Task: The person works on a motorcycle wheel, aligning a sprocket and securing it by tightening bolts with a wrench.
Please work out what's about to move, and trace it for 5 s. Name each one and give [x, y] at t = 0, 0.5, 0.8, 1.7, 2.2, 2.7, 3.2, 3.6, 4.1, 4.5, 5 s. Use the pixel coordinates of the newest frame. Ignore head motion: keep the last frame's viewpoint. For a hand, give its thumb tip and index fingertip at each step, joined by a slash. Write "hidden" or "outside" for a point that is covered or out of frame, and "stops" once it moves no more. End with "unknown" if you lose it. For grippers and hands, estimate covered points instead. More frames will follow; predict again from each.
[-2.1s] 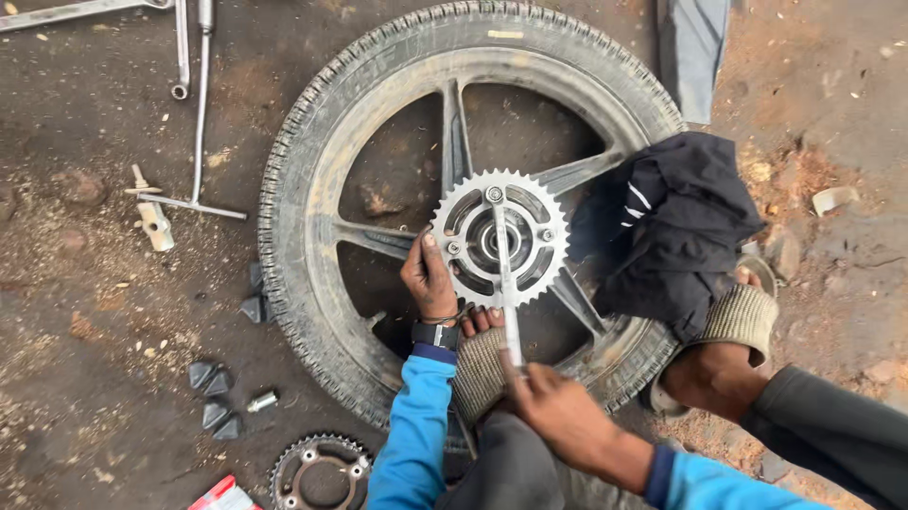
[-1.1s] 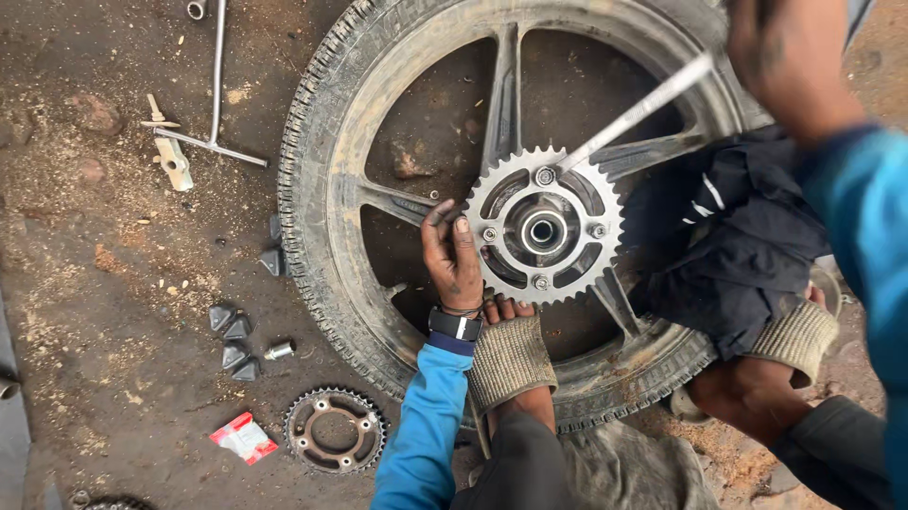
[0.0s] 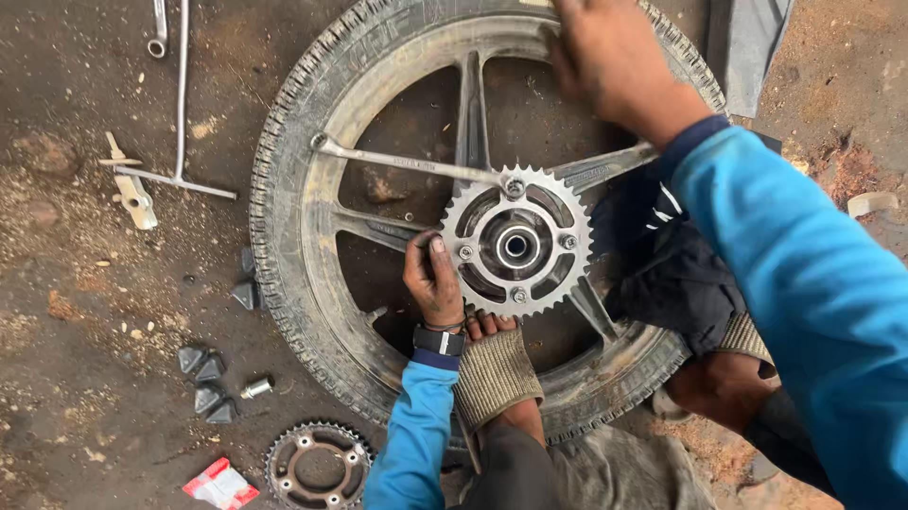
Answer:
long silver ring wrench: [417, 164] [427, 154] [457, 98] [508, 85] [629, 190] [612, 240] [592, 266] [573, 251] [656, 253] [660, 223] [590, 316]
left hand: [434, 241]/[438, 232] [433, 241]/[442, 237] [437, 236]/[446, 232] [442, 237]/[448, 229] [438, 239]/[440, 227] [438, 240]/[449, 223] [438, 239]/[448, 220] [437, 229]/[443, 212] [439, 220]/[442, 211] [442, 221]/[443, 209] [434, 233]/[442, 218]
right hand: [555, 41]/[549, 5] [430, 170]/[429, 158] [457, 122]/[448, 99] [499, 55]/[488, 50] [725, 158]/[720, 169] [712, 283]/[691, 279] [653, 337]/[638, 325] [604, 281]/[607, 274] [707, 269]/[704, 256] [703, 223]/[698, 197] [595, 414]/[610, 341]

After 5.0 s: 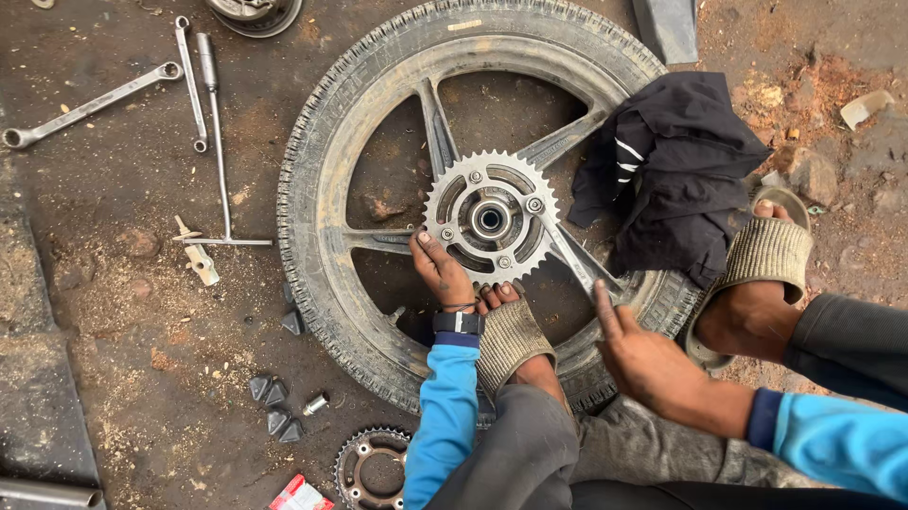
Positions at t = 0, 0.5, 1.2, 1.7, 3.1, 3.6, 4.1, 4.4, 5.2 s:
long silver ring wrench: [575, 264] [518, 288] [514, 301] [526, 297] [440, 219] [496, 248] [545, 274] [539, 283] [442, 191]
left hand: [423, 234]/[431, 223] [424, 325]/[432, 311] [488, 355]/[504, 351] [512, 354]/[531, 356] [362, 218]/[359, 218] [650, 109]/[633, 105] [580, 383]/[558, 357] [566, 374]/[547, 347] [345, 177]/[353, 179]
right hand: [608, 352]/[599, 280] [481, 394]/[498, 349] [560, 236]/[549, 202] [549, 212]/[545, 195] [541, 214]/[538, 200] [715, 131]/[705, 130] [761, 145]/[747, 144] [610, 185]/[607, 170] [550, 205]/[538, 187]

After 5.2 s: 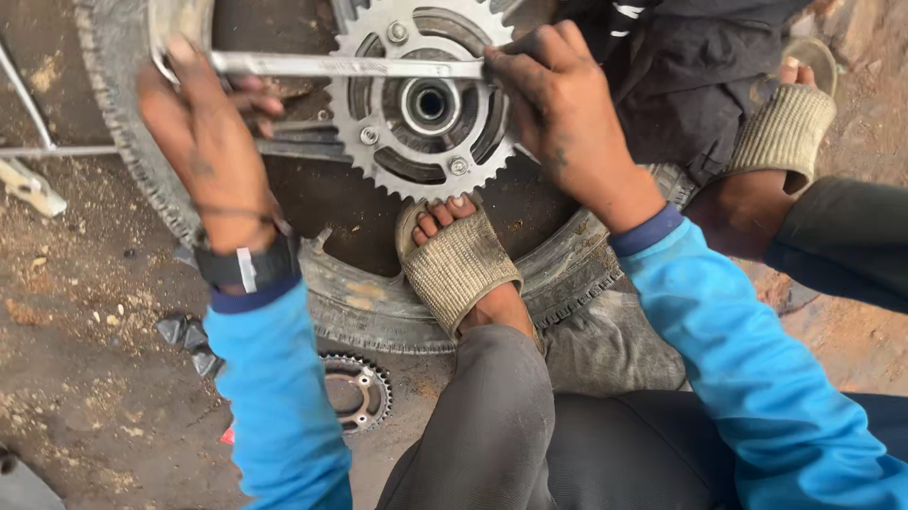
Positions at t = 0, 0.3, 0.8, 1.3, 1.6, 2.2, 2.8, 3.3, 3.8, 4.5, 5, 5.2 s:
long silver ring wrench: [340, 67] outside [517, 168] [472, 199] [476, 211] [367, 124] [461, 176] [527, 212] [373, 133] [594, 96] [527, 234] [525, 240]
right hand: [505, 86]/[487, 55] [515, 86]/[519, 47] outside [511, 113]/[488, 65] [507, 95]/[494, 72] [517, 95]/[522, 65] [683, 11]/[690, 42] outside [617, 6]/[614, 6] outside outside outside

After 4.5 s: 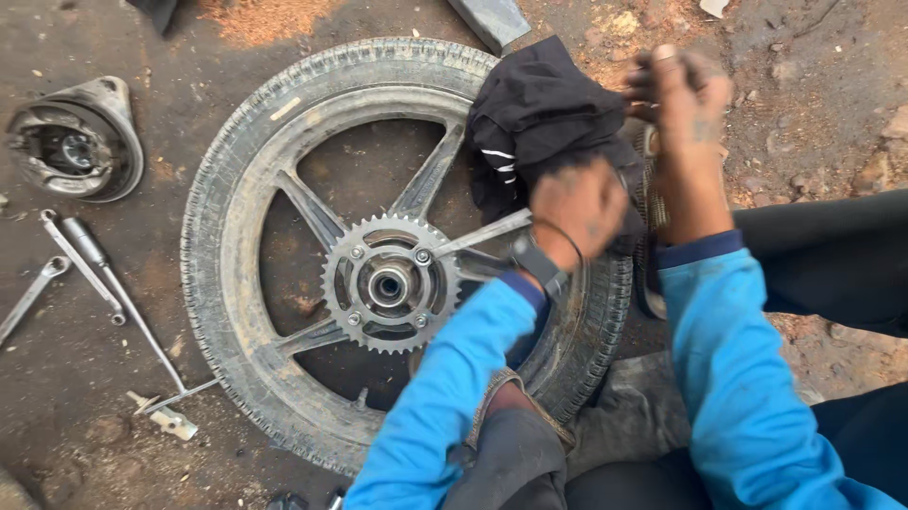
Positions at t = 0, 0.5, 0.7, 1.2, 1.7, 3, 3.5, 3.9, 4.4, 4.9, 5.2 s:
long silver ring wrench: [508, 224] [491, 336] [490, 341] [493, 333] [482, 341] [341, 263] [439, 258] [525, 254] [484, 328] [486, 335] [473, 344]
left hand: [621, 181]/[603, 181] [553, 422]/[545, 395] [545, 432]/[534, 405] [551, 433]/[554, 407] [550, 437]/[531, 408] [233, 212]/[223, 238] [619, 74]/[597, 102] [675, 269]/[656, 261] [561, 433]/[537, 410] [544, 439]/[516, 406] [512, 444]/[462, 369]
right hand: [665, 52]/[641, 66] [681, 59]/[670, 69] [534, 160]/[534, 146] [442, 259]/[456, 235] [440, 252]/[456, 226] [445, 265]/[455, 229] [481, 259]/[477, 224] [563, 202]/[559, 199] [560, 179]/[556, 185] [453, 273]/[465, 218] [449, 263]/[459, 224]

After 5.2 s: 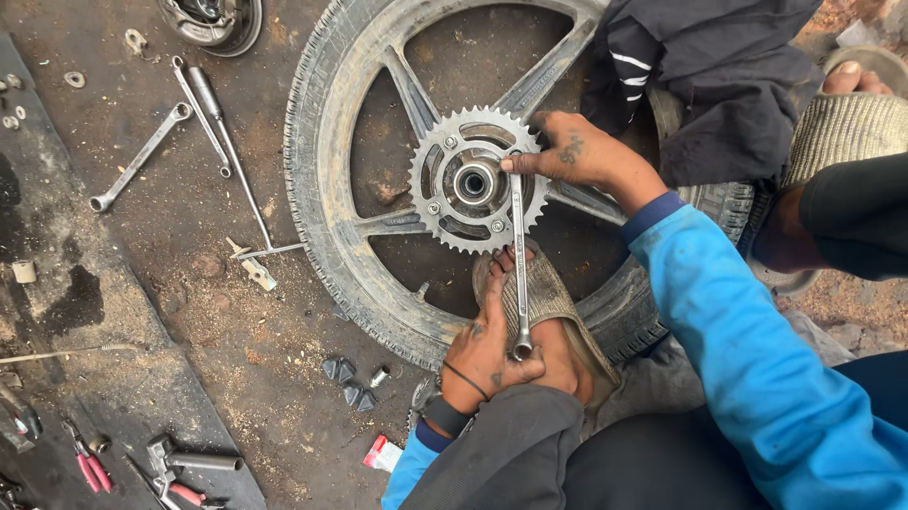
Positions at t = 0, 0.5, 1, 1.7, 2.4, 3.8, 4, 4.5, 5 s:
long silver ring wrench: [519, 254] [500, 249] [475, 240] [452, 217] [452, 225] [470, 220] [467, 229] [489, 194] [516, 212]
left hand: [541, 353]/[504, 276] [507, 338]/[494, 314] [410, 296]/[403, 282] [371, 272]/[372, 255] [427, 253]/[428, 258] [526, 390]/[543, 376] [521, 359]/[536, 347] [478, 334]/[508, 313] [472, 337]/[488, 306]
right hand: [508, 167]/[525, 133] [509, 154]/[530, 127] [506, 148]/[523, 129] [504, 143]/[526, 122] [443, 225]/[477, 222] [499, 186]/[511, 178] [490, 169]/[512, 167] [473, 153]/[511, 138] [494, 181]/[489, 157]

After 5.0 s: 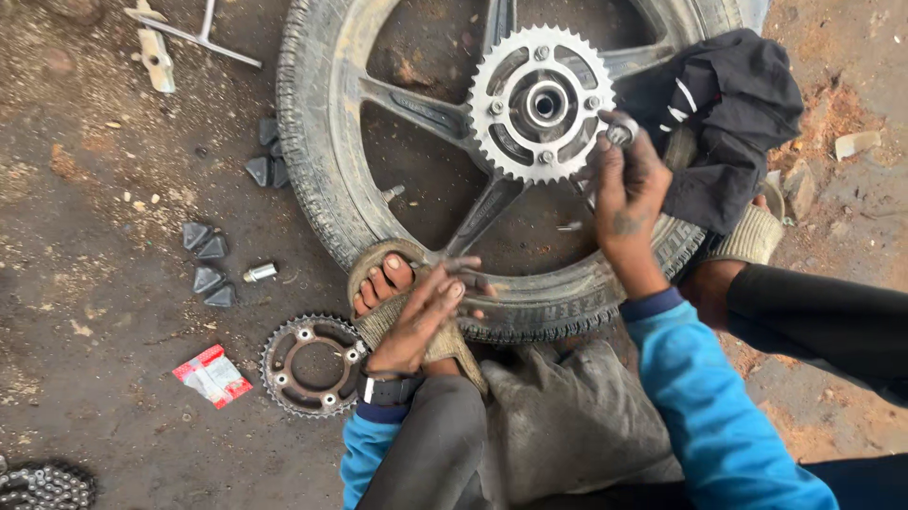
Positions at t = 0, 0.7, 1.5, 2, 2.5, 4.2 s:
long silver ring wrench: [596, 177] [690, 135] [653, 185] [520, 213] [535, 55] [658, 137]
left hand: [455, 283]/[476, 259] [564, 166]/[544, 170] [565, 146]/[544, 171] [407, 159]/[437, 152] [385, 155]/[414, 138] [532, 210]/[556, 158]
right hand: [611, 133]/[606, 110] [607, 158]/[592, 128] [691, 260]/[658, 190] [501, 293]/[473, 273] [488, 76]/[493, 61] [730, 124]/[738, 91]

